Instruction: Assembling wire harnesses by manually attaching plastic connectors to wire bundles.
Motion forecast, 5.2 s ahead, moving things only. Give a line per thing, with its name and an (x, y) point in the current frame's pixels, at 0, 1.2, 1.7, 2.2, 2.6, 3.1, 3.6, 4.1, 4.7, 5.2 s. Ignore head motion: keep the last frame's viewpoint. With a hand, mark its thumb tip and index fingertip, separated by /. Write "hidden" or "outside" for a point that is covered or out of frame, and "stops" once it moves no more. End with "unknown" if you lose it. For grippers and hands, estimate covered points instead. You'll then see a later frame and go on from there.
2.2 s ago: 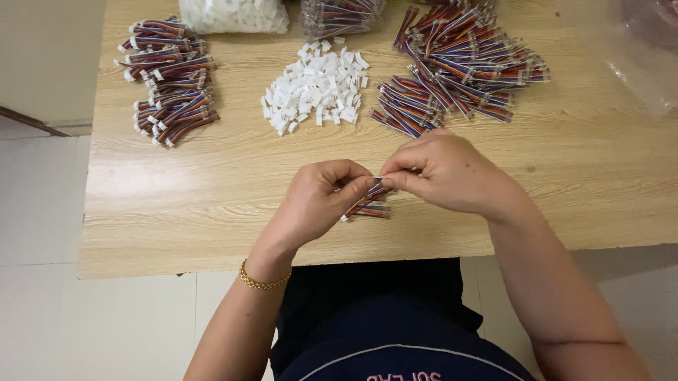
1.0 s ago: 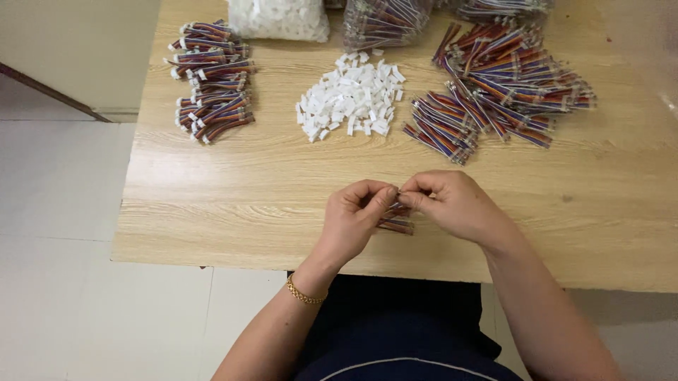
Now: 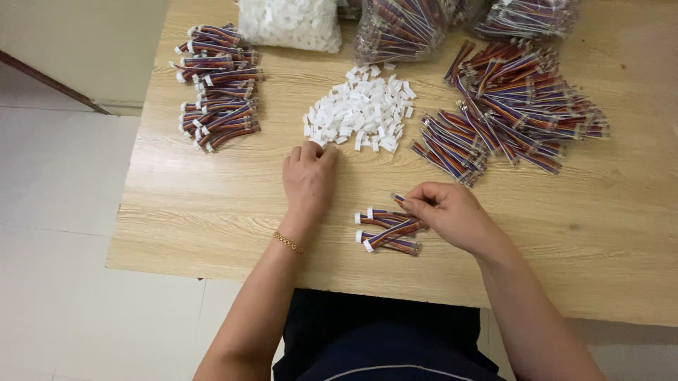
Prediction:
multicolored wire bundle: (405, 201) (405, 223) (404, 222) (410, 223) (414, 217) (410, 222) (411, 222) (408, 226) stops
left hand: (329, 154)/(327, 159) (380, 219)/(384, 205) (385, 228)/(387, 207) (392, 230)/(396, 210) (384, 217)/(385, 194) (397, 231)/(403, 210) (388, 226)/(400, 212) (376, 217)/(382, 197) (379, 221)/(387, 200) (380, 223)/(387, 203)
right hand: (405, 207)/(404, 211) (413, 231)/(413, 240) (407, 224)/(406, 232) (414, 226)/(412, 234) (417, 218)/(416, 228) (411, 222)/(408, 231) (416, 224)/(414, 234) (413, 230)/(413, 237) stops

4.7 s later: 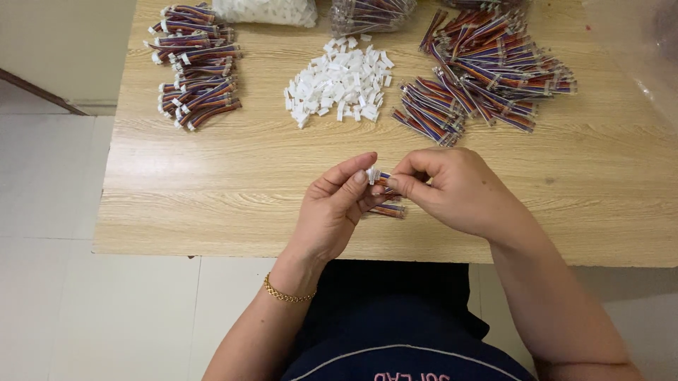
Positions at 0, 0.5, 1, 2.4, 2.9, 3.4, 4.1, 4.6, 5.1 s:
multicolored wire bundle: (387, 177) (386, 176) (388, 178) (389, 179) (392, 179) (392, 180) (413, 201) (416, 210) (401, 199)
white plastic connector: (372, 176) (372, 177) (371, 179) (374, 177) (375, 176) (377, 178) (399, 199) (403, 210) (388, 199)
left hand: (363, 177)/(370, 158) (364, 179)/(370, 161) (364, 181)/(369, 163) (370, 181)/(373, 164) (377, 183)/(378, 165) (380, 185)/(382, 169) (402, 208)/(404, 188) (406, 215)/(405, 197) (390, 204)/(390, 187)
right hand: (392, 179)/(394, 187) (395, 180)/(398, 187) (394, 178)/(398, 187) (396, 179)/(406, 189) (401, 180)/(408, 189) (398, 181)/(406, 188) (421, 207)/(433, 208) (429, 218)/(436, 223) (410, 203)/(420, 208)

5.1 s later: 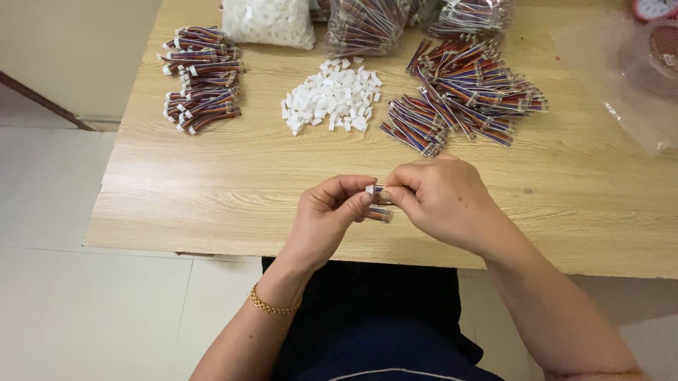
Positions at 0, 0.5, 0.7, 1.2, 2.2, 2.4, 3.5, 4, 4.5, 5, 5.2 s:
multicolored wire bundle: (381, 189) (373, 187) (373, 192) (375, 187) (366, 188) (365, 192) (376, 170) (368, 173) (365, 167) (377, 165) (377, 168)
white plastic connector: (370, 189) (363, 187) (363, 192) (363, 186) (355, 188) (356, 191) (351, 162) (336, 162) (326, 154) (339, 147) (341, 152)
left hand: (372, 195)/(373, 181) (364, 191)/(366, 179) (365, 197)/(366, 183) (364, 192)/(367, 178) (356, 193)/(359, 179) (358, 197)/(359, 183) (348, 175)/(355, 171) (368, 179)/(368, 180) (374, 174)/(374, 180) (347, 173)/(350, 178) (344, 177)/(346, 178)
right hand: (389, 191)/(399, 197) (380, 188)/(386, 194) (380, 193)/(384, 199) (379, 188)/(388, 196) (372, 189)/(377, 197) (370, 191)/(378, 200) (385, 174)/(386, 181) (377, 179)/(376, 178) (381, 180)/(383, 183) (390, 177)/(392, 184) (391, 180)/(392, 189)

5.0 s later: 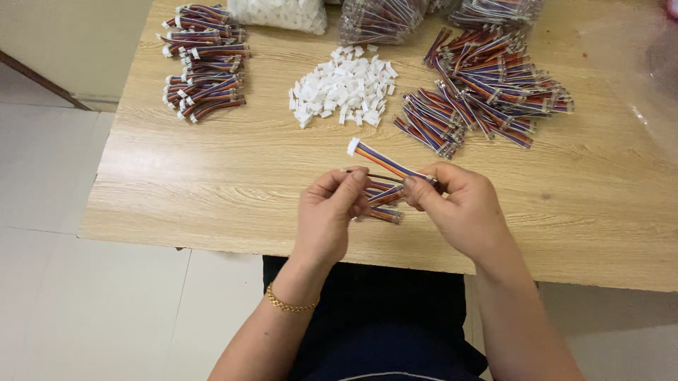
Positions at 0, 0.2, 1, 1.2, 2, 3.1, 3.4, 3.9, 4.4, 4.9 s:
multicolored wire bundle: (393, 167) (393, 170) (393, 181) (395, 182) (388, 185) (387, 198) stops
white plastic connector: (353, 146) (354, 152) (365, 170) (370, 172) (372, 180) (365, 194) (366, 199) (368, 202) stops
left hand: (360, 174)/(363, 179) (356, 178)/(358, 178) (378, 187)/(379, 186) (369, 187)/(374, 186) (376, 193)/(377, 194) (363, 197)/(371, 192) (364, 203)/(372, 193) (365, 207)/(370, 199) (366, 208)/(370, 200) (371, 207)/(375, 196)
right hand: (407, 181)/(408, 189) (407, 185)/(407, 194) (386, 193)/(389, 194) (387, 196)/(393, 196) (381, 195)/(382, 196) (387, 220)/(390, 224) (387, 213)/(393, 224) (387, 214)/(394, 223) (386, 211)/(395, 222) (385, 207)/(396, 217)

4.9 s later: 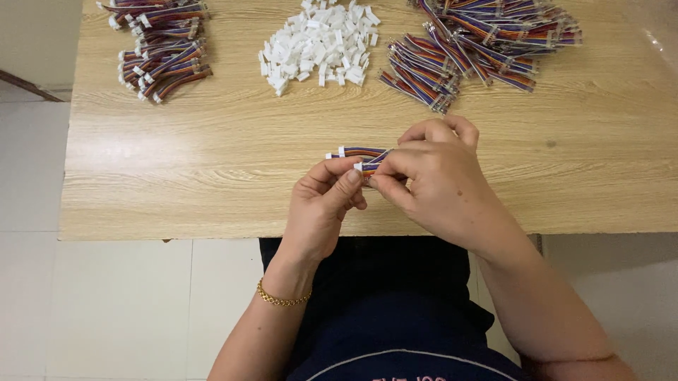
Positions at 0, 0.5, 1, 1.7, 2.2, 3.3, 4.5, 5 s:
multicolored wire bundle: (373, 168) (363, 164) (359, 165) (359, 162) (350, 146) (361, 147) stops
white plastic connector: (358, 167) (352, 164) (348, 164) (347, 163) (318, 148) hidden hidden hidden
multicolored wire bundle: hidden hidden hidden hidden hidden (458, 46) (389, 153) (389, 153)
left hand: (358, 175)/(362, 163) (353, 173)/(354, 163) (350, 173)/(350, 162) (347, 173)/(348, 162) (320, 154)/(314, 139) (367, 175)/(358, 137) (386, 159)/(392, 162) (388, 162)/(394, 168)
right hand: (373, 175)/(385, 184) (364, 173)/(375, 181) (359, 175)/(371, 181) (364, 171)/(365, 178) (427, 130)/(424, 117) (475, 61)/(470, 63) (405, 141)/(393, 113) (402, 143)/(387, 117)

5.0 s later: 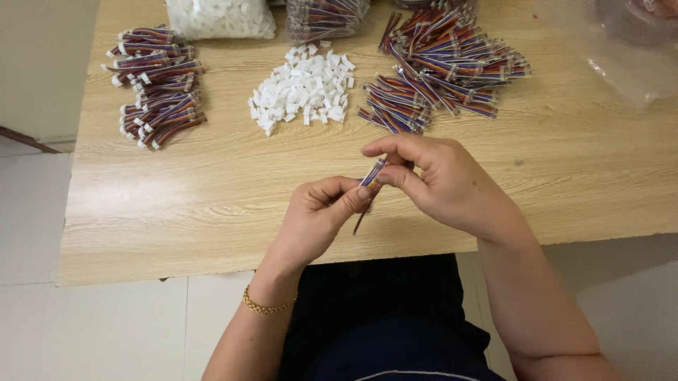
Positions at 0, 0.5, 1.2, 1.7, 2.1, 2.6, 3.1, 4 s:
multicolored wire bundle: (369, 181) (371, 180) (369, 203) (364, 197) (362, 200) (361, 191) (373, 174) (360, 184)
left hand: (369, 189)/(375, 194) (352, 197)/(358, 200) (366, 206)/(371, 205) (355, 200)/(358, 199) (355, 203)/(355, 205) (352, 188)/(349, 183) (316, 127)/(300, 120) (323, 185)/(327, 171)
right hand: (378, 172)/(363, 150) (391, 165)/(389, 135) (372, 197)/(379, 204) (371, 194)/(381, 196) (367, 199)/(373, 204) (363, 192)/(365, 199) (375, 174)/(373, 179) (362, 190)/(363, 197)

